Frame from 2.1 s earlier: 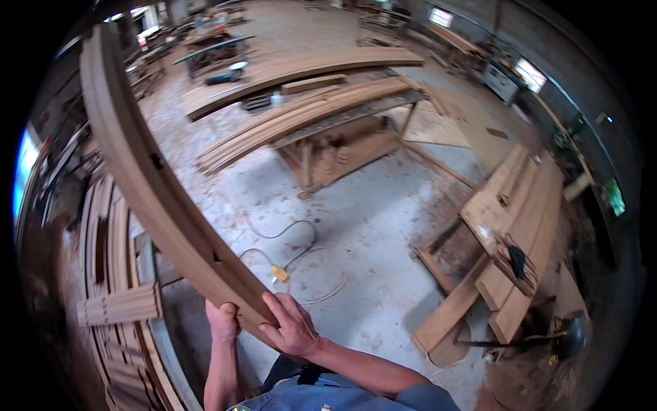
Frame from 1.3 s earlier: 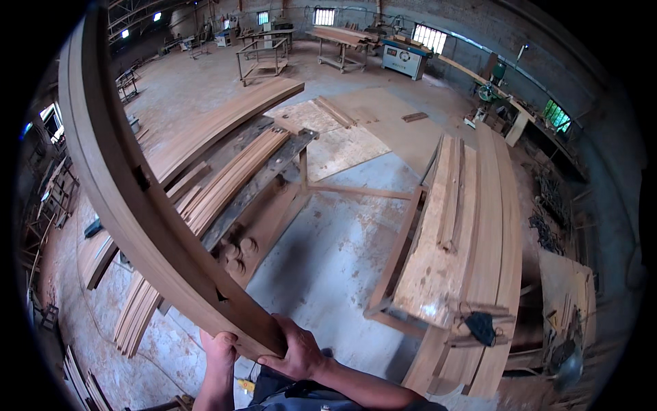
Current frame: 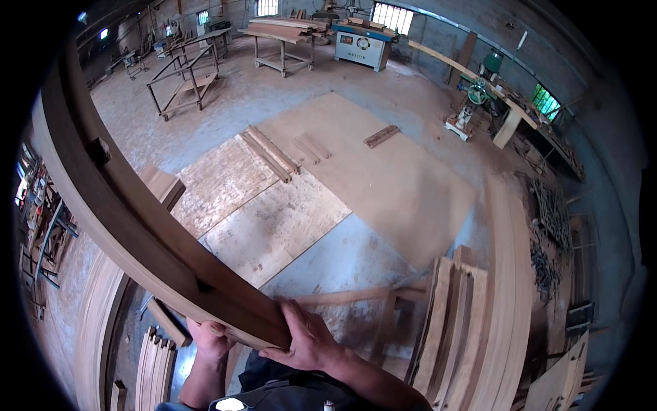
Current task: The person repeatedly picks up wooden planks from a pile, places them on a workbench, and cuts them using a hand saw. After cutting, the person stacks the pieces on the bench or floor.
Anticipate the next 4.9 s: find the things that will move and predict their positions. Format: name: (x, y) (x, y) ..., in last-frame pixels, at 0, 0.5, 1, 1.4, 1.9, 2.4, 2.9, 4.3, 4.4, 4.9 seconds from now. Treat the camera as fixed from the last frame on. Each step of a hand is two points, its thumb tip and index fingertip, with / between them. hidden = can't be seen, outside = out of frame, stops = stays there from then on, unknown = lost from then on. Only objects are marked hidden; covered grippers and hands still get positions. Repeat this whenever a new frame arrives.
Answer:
bundle of long mortised wooden planks: (123, 211) (269, 142) (322, 128) (345, 118) (357, 108) (347, 106) (343, 123) (337, 117) stops
left hand: (214, 327)/(209, 284) (288, 157)/(291, 159) (328, 147)/(332, 155) (344, 133)/(348, 141) (368, 125)/(370, 130) (355, 116)/(355, 123) (354, 137)/(355, 142) (345, 115)/(341, 116) (344, 114)/(340, 114) (328, 165)/(320, 170)
right hand: (262, 351)/(278, 293) (340, 210)/(356, 190) (357, 150)/(366, 163) (373, 134)/(378, 147) (378, 127)/(385, 137) (364, 122)/(366, 128) (355, 138)/(357, 142) (389, 140)/(391, 146) (391, 140)/(393, 145) (379, 113)/(379, 115)

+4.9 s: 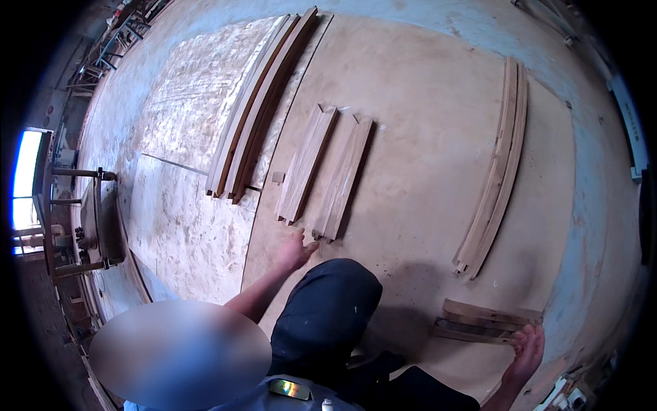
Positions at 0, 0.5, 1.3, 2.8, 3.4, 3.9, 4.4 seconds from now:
bundle of short notched wooden pieces: (306, 164) (306, 164) (308, 160) (310, 163) (318, 165) (340, 175) (334, 180)
left hand: (315, 243)/(300, 229) (319, 200)/(294, 179) (314, 171)/(296, 153) (309, 181)/(292, 169) (316, 185)/(299, 177) (347, 194)/(323, 175) (336, 192)/(317, 174)
right hand: (535, 334)/(538, 325) (509, 330)/(517, 319) (500, 323)/(507, 314) (498, 325)/(507, 314) (495, 324)/(506, 312) (496, 322)/(506, 310) (483, 322)/(496, 306)

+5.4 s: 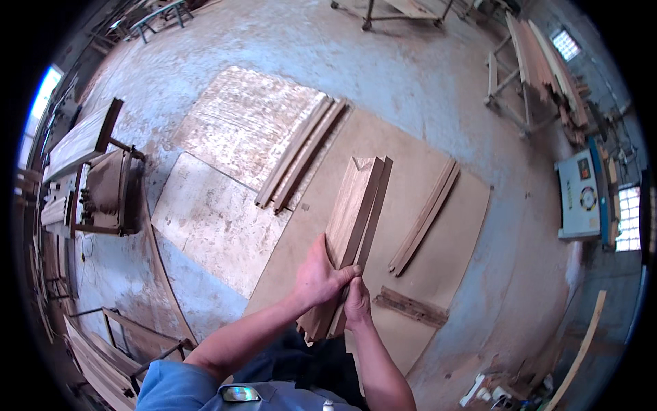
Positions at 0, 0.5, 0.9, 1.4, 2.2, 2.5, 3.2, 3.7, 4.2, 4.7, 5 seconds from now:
bundle of short notched wooden pieces: (342, 241) (178, 313) (129, 328) (110, 346) (78, 327) (71, 317) (53, 303) (51, 308) (50, 317) (46, 320) (45, 324)
short notched wooden pieces with glue streak: (363, 247) (302, 257) (198, 230) (118, 216) (67, 228) (56, 235) (47, 251) (42, 260) (44, 278) (46, 303) (45, 312)
left hand: (353, 269)/(324, 236) (194, 326)/(173, 312) (144, 336)/(128, 338) (121, 349)/(114, 360) (82, 328)/(80, 340) (73, 316)/(71, 324) (54, 301)/(54, 310) (50, 305)/(53, 313) (49, 312)/(52, 323) (44, 316)/(48, 323) (43, 321)/(47, 326)
right hand: (356, 276)/(342, 267) (328, 281)/(276, 306) (191, 242)/(182, 275) (106, 216)/(113, 248) (59, 222)/(65, 247) (50, 230)/(53, 253) (42, 247)/(45, 262) (38, 256)/(39, 268) (40, 274)/(43, 285) (42, 298)/(46, 306) (41, 308)/(45, 316)

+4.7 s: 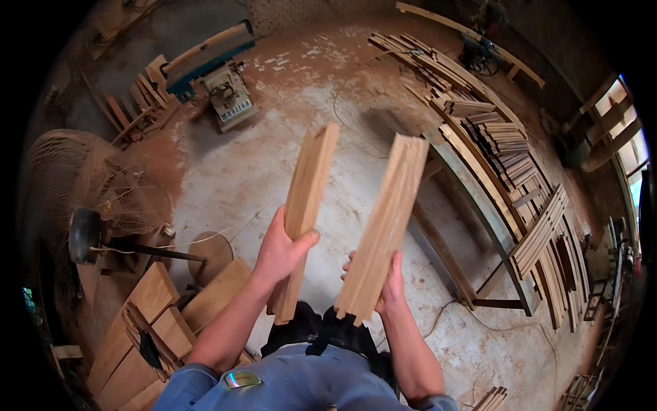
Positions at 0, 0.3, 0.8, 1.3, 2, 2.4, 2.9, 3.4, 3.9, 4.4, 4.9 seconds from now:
bundle of short notched wooden pieces: (303, 218) (320, 156) (317, 106) (343, 92) (355, 64) (311, 63) (300, 66) (293, 69) (276, 57) (263, 49) (229, 56)
short notched wooden pieces with glue streak: (383, 228) (376, 153) (362, 112) (392, 102) (429, 78) (413, 78) (394, 78) (394, 87) (374, 73) (352, 46) (312, 39)
left hand: (315, 237)/(293, 210) (333, 156)/(316, 147) (326, 113)/(301, 98) (351, 100)/(327, 86) (350, 72)/(345, 58) (297, 67)/(308, 55) (285, 69)/(298, 58) (281, 73)/(292, 62) (268, 61)/(276, 52) (251, 54)/(258, 44) (220, 63)/(224, 52)
right hand: (401, 250)/(356, 250) (398, 167)/(353, 173) (377, 127)/(345, 134) (399, 118)/(381, 128) (432, 95)/(432, 103) (442, 109)/(448, 84) (428, 100)/(429, 76) (424, 109)/(428, 84) (410, 95)/(408, 69) (379, 62)/(374, 42) (338, 49)/(332, 32)

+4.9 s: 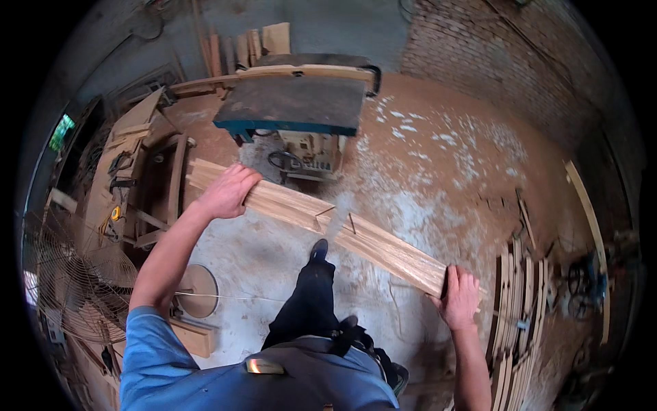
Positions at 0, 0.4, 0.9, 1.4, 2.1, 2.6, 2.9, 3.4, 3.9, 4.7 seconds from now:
bundle of short notched wooden pieces: (262, 195) (255, 130) (240, 114) (244, 112) stops
short notched wooden pieces with glue streak: (409, 263) (358, 145) (316, 100) (312, 102) (320, 104) (317, 104) (318, 106) (318, 106) (329, 109) (335, 111)
left hand: (243, 200)/(259, 178) (240, 137)/(253, 120) (227, 117)/(238, 108) (235, 115)/(245, 102) (363, 132)/(361, 137) (344, 121)/(346, 104) (345, 113)/(346, 106) (342, 118)/(336, 104) (273, 173)/(277, 175) (231, 155)/(239, 153)
right hand: (431, 296)/(451, 264) (387, 182)/(399, 149) (335, 122)/(344, 102) (335, 123)/(343, 104) (394, 121)/(396, 114) (375, 127)/(366, 115) (379, 129)/(367, 116) (378, 130)/(366, 116) (384, 127)/(375, 114) (393, 126)/(388, 114)

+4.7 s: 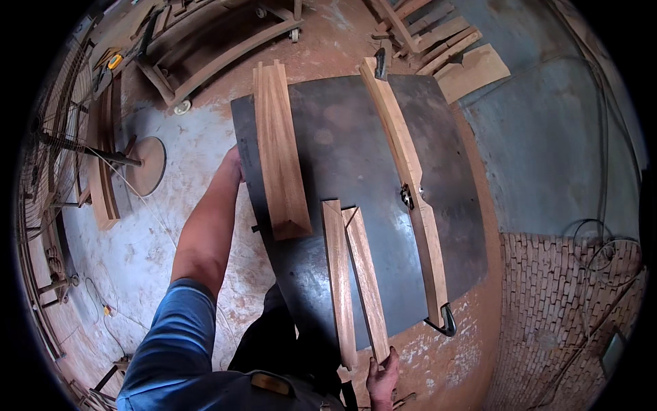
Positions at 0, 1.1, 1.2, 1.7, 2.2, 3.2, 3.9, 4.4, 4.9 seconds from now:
short notched wooden pieces with glue streak: (368, 286) (390, 289) (395, 286) (409, 278) (410, 277) (420, 279) hidden hidden hidden
left hand: (253, 137)/(264, 143) (400, 283)/(373, 270) (404, 282)/(375, 266) (415, 279)/(390, 254) (409, 274)/(385, 251) (416, 310)/(409, 292) (255, 409)/(245, 404) outside outside
right hand: (371, 362)/(391, 348) (407, 342)/(396, 340) (407, 338)/(402, 338) (419, 330)/(411, 335) (414, 335)/(403, 343) (420, 331)/(416, 328) (290, 393)/(291, 389) (267, 401)/(271, 398) (229, 407)/(236, 405)

